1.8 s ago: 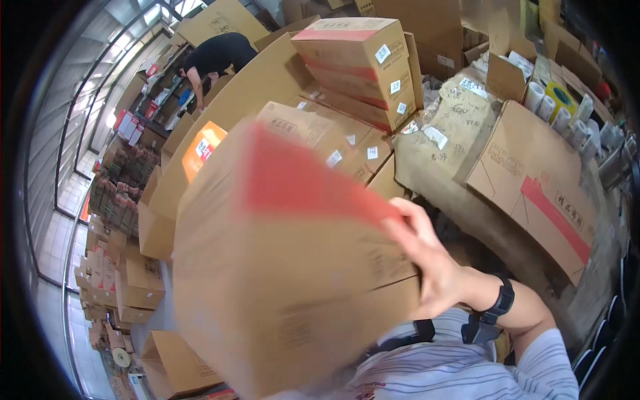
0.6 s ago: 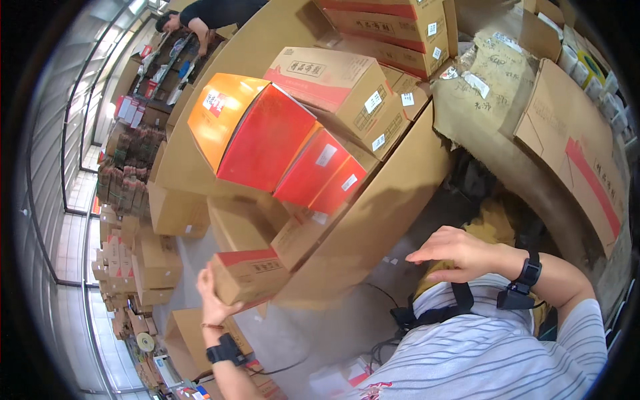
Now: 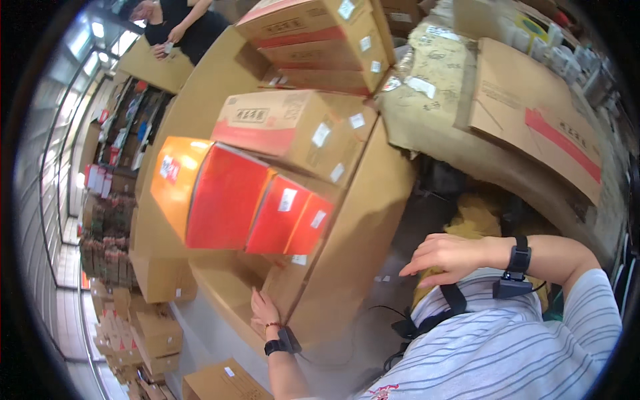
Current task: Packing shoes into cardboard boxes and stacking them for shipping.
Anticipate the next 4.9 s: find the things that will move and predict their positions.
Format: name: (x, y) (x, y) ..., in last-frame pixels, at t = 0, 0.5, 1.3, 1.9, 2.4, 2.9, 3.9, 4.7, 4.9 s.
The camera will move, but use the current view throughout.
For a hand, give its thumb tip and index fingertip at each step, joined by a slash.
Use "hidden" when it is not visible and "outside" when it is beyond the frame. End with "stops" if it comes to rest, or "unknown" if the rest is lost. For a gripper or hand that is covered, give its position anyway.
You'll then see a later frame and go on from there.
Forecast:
brown shoe box with red stripe: (536, 120) (536, 120) (554, 116) (569, 90) (568, 93) (585, 109) (579, 107) hidden hidden
black slip-on shoe: hidden hidden hidden hidden hidden hidden (626, 184) (605, 108) (562, 132)
black slip-on shoe: hidden hidden hidden hidden hidden hidden hidden (630, 189) (601, 90)
left hand: (265, 292)/(254, 288) (382, 254)/(371, 230) (461, 117)/(451, 86) (512, 29)/(516, 36) (522, 68)/(515, 31) (529, 57)/(529, 24) (549, 107)/(549, 80) (589, 110)/(599, 85) (566, 127)/(576, 123)
right hand: (424, 286)/(406, 276) (548, 209)/(548, 195) (589, 191)/(608, 178) (599, 110)/(597, 92) (603, 103)/(609, 95) (604, 113)/(610, 106) unknown

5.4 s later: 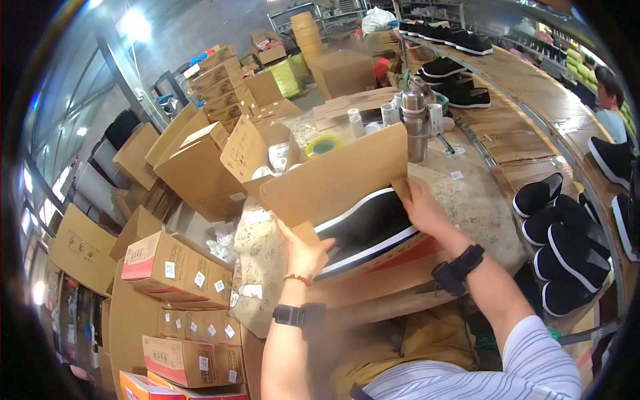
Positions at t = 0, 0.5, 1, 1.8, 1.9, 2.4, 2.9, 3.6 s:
brown shoe box with red stripe: (345, 210) (349, 242) (375, 251) (128, 349) (146, 352) (161, 349) (167, 353) (161, 352)
left hand: (327, 238)/(278, 214) (349, 272)/(342, 220) (369, 294)/(369, 258) (152, 363)/(144, 348) (149, 359)/(131, 356) (182, 353)/(145, 310) (181, 355)/(189, 339) (218, 357)/(220, 338)
right hand: (404, 198)/(409, 180) (423, 236)/(389, 196) (457, 212)/(438, 207) (393, 229)/(384, 219) (404, 225)/(396, 216) (392, 245)/(389, 236) (391, 247)/(390, 244) (389, 250)/(391, 249)

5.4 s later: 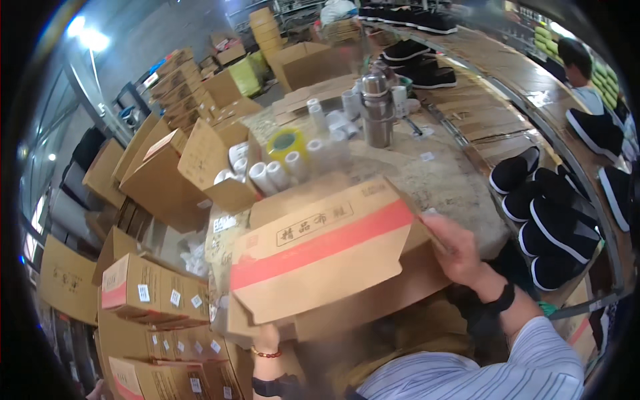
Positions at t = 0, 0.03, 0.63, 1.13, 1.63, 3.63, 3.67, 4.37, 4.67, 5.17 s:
brown shoe box with red stripe: (325, 255) (327, 247) (335, 217) (340, 233) (348, 229) (309, 216) (309, 216) (302, 214) (298, 210) (338, 225)
black slip-on shoe: (565, 228) (565, 228) (565, 228) (565, 228) (565, 228) (395, 242) (391, 239) (323, 253) (323, 253) hidden
black slip-on shoe: (558, 188) (558, 188) (558, 188) (558, 188) (558, 188) (464, 219) (456, 221) (325, 171) (318, 219) hidden
left hand: (258, 296)/(240, 274) (251, 296)/(232, 266) (294, 237)/(260, 205) (293, 241)/(275, 214) (317, 242)/(305, 217) (387, 251)/(364, 210) (376, 246)/(349, 205) (250, 229)/(232, 216) (262, 230)/(239, 221) (262, 253)/(269, 245)
right hand: (431, 248)/(425, 219) (438, 241)/(432, 209) (360, 196)/(359, 191) (386, 204)/(389, 161) (493, 184)/(495, 180) (438, 232)/(422, 229) (440, 233)/(424, 230) (370, 175)/(367, 170) (364, 172)/(360, 164) (400, 159)/(403, 132)

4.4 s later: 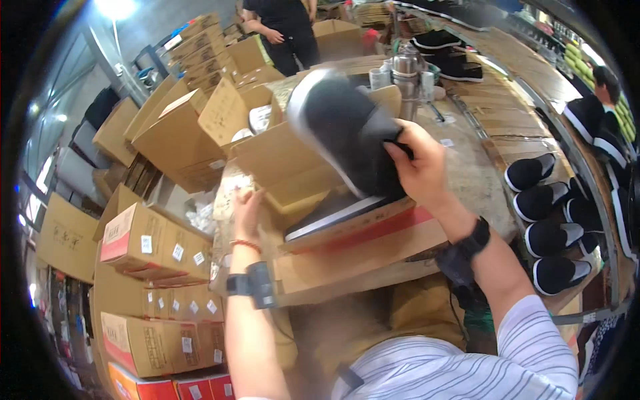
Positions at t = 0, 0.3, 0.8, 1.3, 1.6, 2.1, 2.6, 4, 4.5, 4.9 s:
brown shoe box with red stripe: (315, 180) (314, 173) (351, 193) (345, 193) (345, 213) (280, 182) (208, 291) (190, 305) (180, 303) (174, 300)
black slip-on shoe: (348, 135) (332, 184) hidden hidden hidden hidden hidden hidden hidden hidden
left hand: (261, 189)/(243, 176) (273, 191)/(249, 182) (270, 215)/(279, 207) (322, 229)/(317, 178) (303, 223)/(277, 203) (242, 276)/(216, 245) (277, 338)/(241, 313) (194, 335)/(203, 314) (186, 318)/(195, 308) (202, 293)/(201, 290)
right hand: (392, 144)/(390, 139) (384, 143)/(381, 135) (419, 138)/(424, 113) (383, 200)/(365, 161) (414, 191)/(405, 173) (394, 207)/(376, 190) (383, 184)/(373, 174) (381, 199)/(375, 200) (379, 204)/(378, 203) (377, 207)/(377, 205)

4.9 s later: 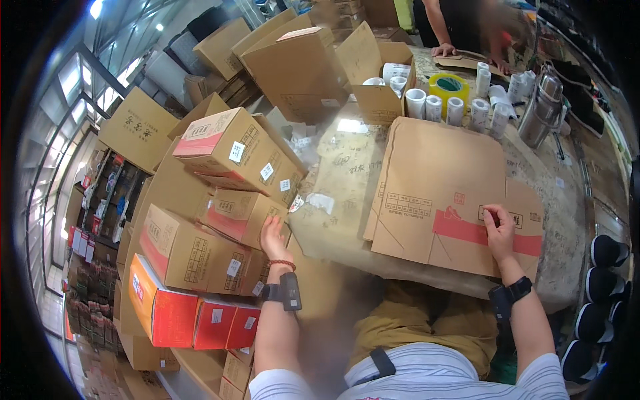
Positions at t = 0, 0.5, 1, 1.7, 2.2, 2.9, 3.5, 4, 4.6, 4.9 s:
brown shoe box with red stripe: (453, 198) (461, 205) (463, 206) (443, 207) (492, 183) (475, 190) (486, 193) (483, 194) (487, 178) (492, 153)
black slip-on shoe: (609, 251) (609, 251) (609, 251) (609, 251) (609, 251) (609, 251) (609, 251) (599, 235) (552, 241) (529, 176)
black slip-on shoe: (605, 284) (605, 284) (605, 284) (605, 284) (605, 284) (605, 284) (605, 284) (597, 273) (606, 247) (572, 232)
left hand: (276, 221)/(274, 217) (381, 215)/(371, 193) (375, 219)/(371, 204) (362, 223)/(344, 194) (393, 133)/(412, 128) (421, 158)/(415, 138) (446, 171)/(445, 141) (451, 194)/(446, 161) (468, 230)/(476, 210) (496, 212)/(498, 175)
right hand: (488, 212)/(487, 210) (502, 210)/(499, 207) (533, 252)/(535, 236) (512, 277)/(526, 244) (533, 202)/(532, 179) (519, 192)/(540, 157) (566, 201)/(569, 191) (610, 241)/(604, 247) (596, 169)/(591, 147) (557, 144)/(550, 121)

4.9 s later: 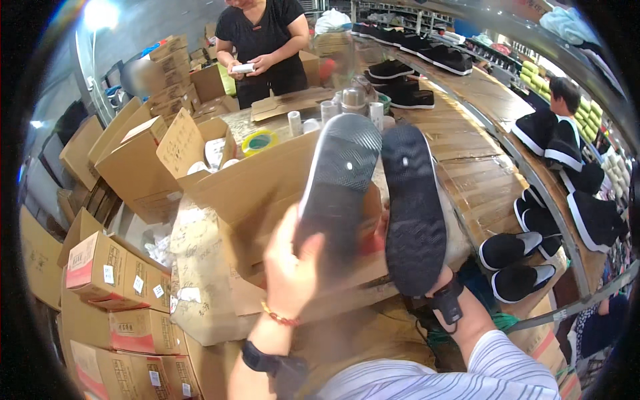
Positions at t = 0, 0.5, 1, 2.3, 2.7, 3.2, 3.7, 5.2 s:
brown shoe box with red stripe: (280, 205) (280, 205) (279, 209) (246, 226) (56, 236) (73, 245) stops
brown shoe box with red stripe: (345, 272) (345, 272) (345, 272) (345, 272) (345, 272) (345, 272) (295, 248) (288, 214)
black slip-on shoe: (335, 195) (298, 244) (310, 250) hidden hidden hidden hidden hidden
black slip-on shoe: (413, 210) (291, 211) (299, 219) hidden hidden hidden hidden hidden
left hand: (308, 244)/(295, 214) (292, 258)/(296, 254) (255, 237)/(221, 217) (289, 275)/(236, 266) (79, 251)/(63, 266) (61, 256)/(56, 266) (228, 296)/(207, 281) (246, 227)/(220, 201)
right hand: (358, 150)/(343, 135) (318, 210)/(319, 208) (347, 196)/(351, 175) (354, 226)/(330, 214) (319, 238)/(319, 213) (315, 250)/(312, 229) (337, 234)/(340, 215) (299, 213)/(301, 212)

